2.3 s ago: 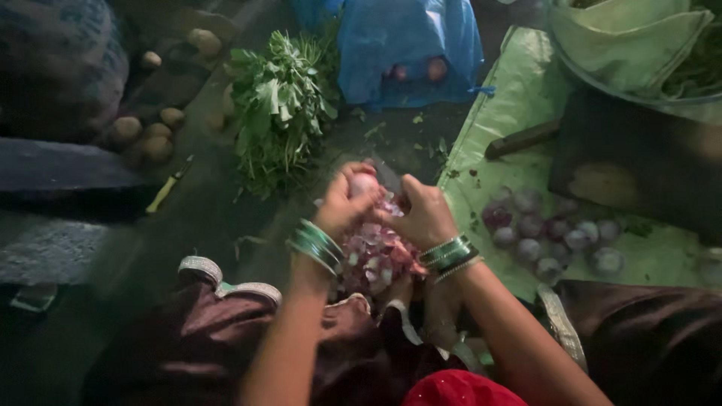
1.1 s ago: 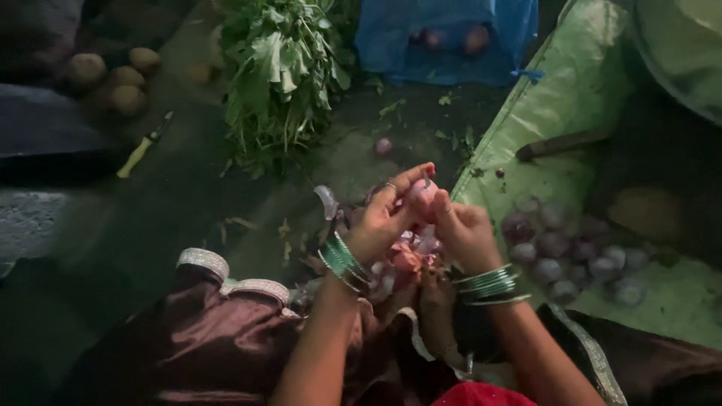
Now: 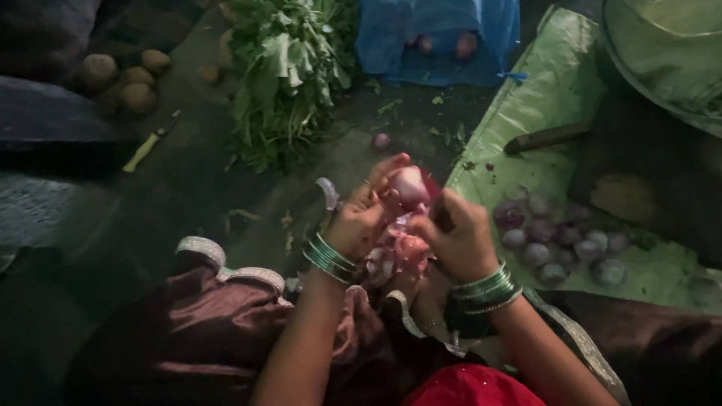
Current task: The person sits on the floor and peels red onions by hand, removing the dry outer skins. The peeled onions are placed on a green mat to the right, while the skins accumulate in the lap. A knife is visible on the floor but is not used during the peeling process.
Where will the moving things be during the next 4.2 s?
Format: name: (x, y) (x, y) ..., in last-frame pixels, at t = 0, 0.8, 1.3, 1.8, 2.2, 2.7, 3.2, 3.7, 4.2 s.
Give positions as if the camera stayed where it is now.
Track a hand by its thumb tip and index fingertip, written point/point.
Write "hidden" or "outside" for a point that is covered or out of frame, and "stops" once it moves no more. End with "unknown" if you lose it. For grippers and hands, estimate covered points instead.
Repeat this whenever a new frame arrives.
orange-handled knife: (432, 187) (434, 184) (369, 251) (432, 178) (354, 249) (432, 185) (396, 228) (426, 183) hidden
left hand: (401, 201)/(405, 159) (399, 193)/(414, 170) (372, 178)/(394, 166) (403, 200)/(414, 165) (382, 179)/(390, 166) (386, 192)/(402, 166) (375, 184)/(391, 150) (405, 204)/(411, 163) (400, 201)/(403, 168)
right hand: (408, 222)/(429, 217) (423, 203)/(434, 212) (371, 259)/(394, 257) (426, 197)/(416, 208) (359, 253)/(386, 257) (418, 193)/(424, 203) (387, 233)/(409, 235) (420, 195)/(423, 217) (424, 194)/(414, 205)

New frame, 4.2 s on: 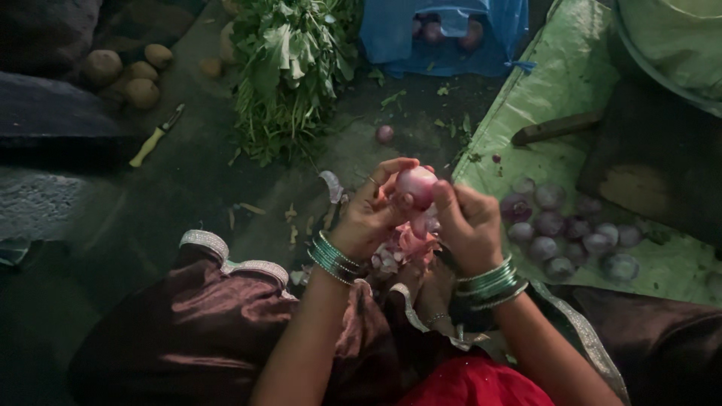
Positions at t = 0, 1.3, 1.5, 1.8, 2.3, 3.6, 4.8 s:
peeled red onion: (416, 186) (414, 179) (418, 179) (405, 174) (419, 184) (415, 187) (395, 179)
orange-handled knife: hidden (441, 193) (422, 215) hidden hidden hidden (425, 179)
left hand: (409, 198)/(413, 164) (411, 190)/(411, 159) (393, 176)/(406, 161) (398, 186)/(392, 145) (415, 190)/(417, 157) (421, 199)/(421, 159) (408, 189)/(399, 155)
right hand: (434, 191)/(423, 201) (425, 190)/(428, 194) (405, 210)/(420, 220) (375, 253)/(392, 243) (423, 194)/(439, 205) (437, 182)/(429, 194) (401, 219)/(427, 211)

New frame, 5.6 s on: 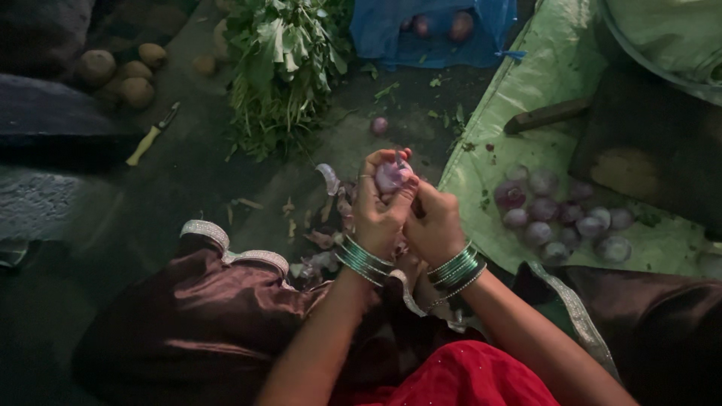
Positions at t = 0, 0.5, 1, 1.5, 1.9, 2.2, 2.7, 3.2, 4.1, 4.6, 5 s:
peeled red onion: (393, 176) (410, 177) (343, 158) hidden hidden hidden (531, 168) (531, 168) (531, 168) hidden hidden
orange-handled knife: (400, 165) (425, 157) (370, 239) (352, 245) hidden hidden hidden hidden hidden hidden hidden
left hand: (413, 181)/(396, 155) (415, 185)/(416, 154) (346, 153)/(335, 159) (514, 153)/(503, 145) (502, 146)/(501, 142) (460, 157)/(468, 154) (480, 180)/(480, 163) (453, 250)/(466, 244) (499, 280)/(513, 265) (533, 192)/(537, 174) (444, 62)/(438, 48)
right hand: (399, 199)/(400, 195) (433, 171)/(422, 193) (390, 225)/(401, 233) (367, 250)/(376, 244) (374, 259)/(381, 251) (375, 261)/(382, 253) (371, 269)/(372, 262) (366, 273)/(368, 265) (376, 268)/(378, 262) (384, 270)/(386, 264) (386, 257)/(386, 256)

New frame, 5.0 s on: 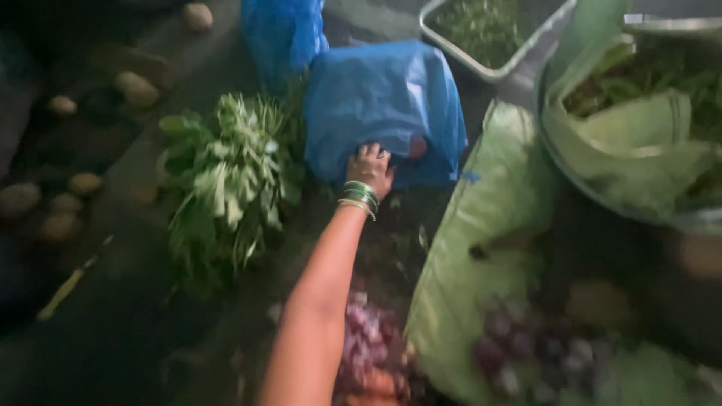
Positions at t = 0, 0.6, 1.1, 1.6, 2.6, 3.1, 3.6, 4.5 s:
orange-handled knife: hidden hidden hidden (422, 269) (382, 303) (358, 344) (329, 393) hidden
large red onion: hidden hidden (389, 216) (372, 241) (358, 309) (367, 302) (314, 285) (361, 305)
unpeeled red onion: hidden hidden (321, 225) (313, 241) (284, 291) stops
unpeeled red onion: hidden hidden (313, 205) (295, 261) stops
left hand: (400, 169)/(393, 156) (423, 159)/(413, 145) (400, 230)/(384, 201) (386, 260)/(376, 219) (377, 314)/(361, 284) (354, 302)/(363, 271) (292, 285)/(304, 259) (344, 317)/(353, 275)
right hand: (354, 377)/(355, 372) (387, 326)/(382, 331) (405, 320)/(397, 323) (428, 284)/(423, 289) (371, 329)/(386, 318) (377, 301)/(370, 313) (334, 399)/(364, 392) (355, 349)/(364, 344)

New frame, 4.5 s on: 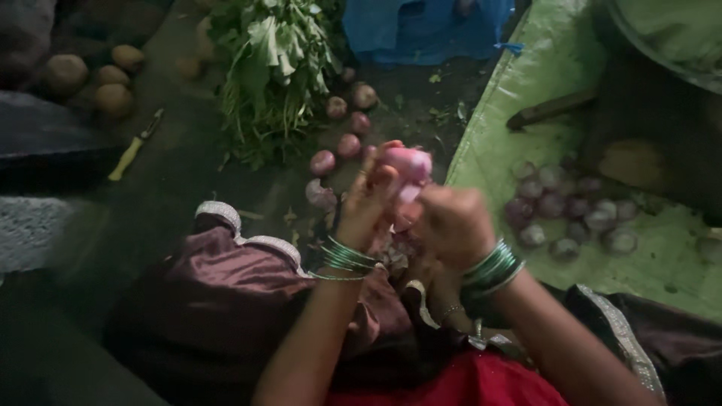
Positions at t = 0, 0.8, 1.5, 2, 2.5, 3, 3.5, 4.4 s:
orange-handled knife: hidden (415, 187) (424, 178) (430, 172) (430, 169) hidden hidden (435, 169)
large red onion: (406, 167) (406, 161) (406, 173) (399, 171) (411, 178) (408, 179) (380, 189) (412, 177)
left hand: (391, 173)/(397, 141) (401, 182)/(395, 136) (388, 174)/(395, 146) (398, 186)/(386, 135) (418, 204)/(411, 152) (417, 199)/(409, 158) (364, 168)/(380, 173) (411, 198)/(408, 153)
right hand: (401, 206)/(410, 204) (406, 192)/(422, 210) (386, 227)/(407, 231) (415, 202)/(426, 200) (422, 196)/(438, 203) (431, 188)/(428, 201) (390, 252)/(410, 250) (422, 194)/(439, 201)

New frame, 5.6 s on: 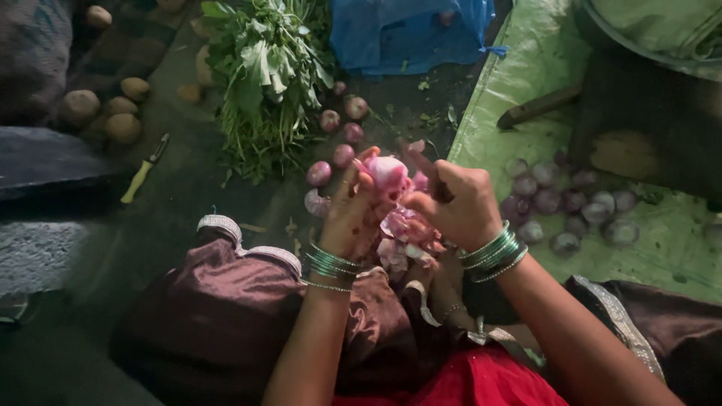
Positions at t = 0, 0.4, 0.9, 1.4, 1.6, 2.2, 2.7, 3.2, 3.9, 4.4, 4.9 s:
orange-handled knife: (420, 165) (416, 170) (412, 176) (410, 168) (419, 162) (416, 171) (414, 178) (407, 194) (376, 222) (403, 180) (392, 182)
large red onion: (386, 175) (396, 174) (392, 175) (396, 182) (393, 185) (379, 177) (398, 188) (398, 195) (349, 180) (381, 193) (380, 205)
left hand: (364, 174)/(376, 152) (372, 181)/(375, 155) (383, 184)/(379, 146) (381, 183)/(391, 159) (387, 183)/(391, 163) (364, 179)/(362, 144) (391, 197)/(393, 163) (383, 196)/(388, 174) (326, 172)/(349, 168) (393, 206)/(371, 162) (405, 208)/(388, 179)
right hand: (401, 203)/(436, 192) (394, 210)/(423, 215) (395, 211)/(422, 206) (409, 191)/(403, 207) (415, 183)/(414, 203) (384, 237)/(411, 226) (407, 203)/(421, 213) (402, 205)/(438, 212) (388, 244)/(417, 237) (389, 225)/(406, 204) (388, 229)/(411, 206)

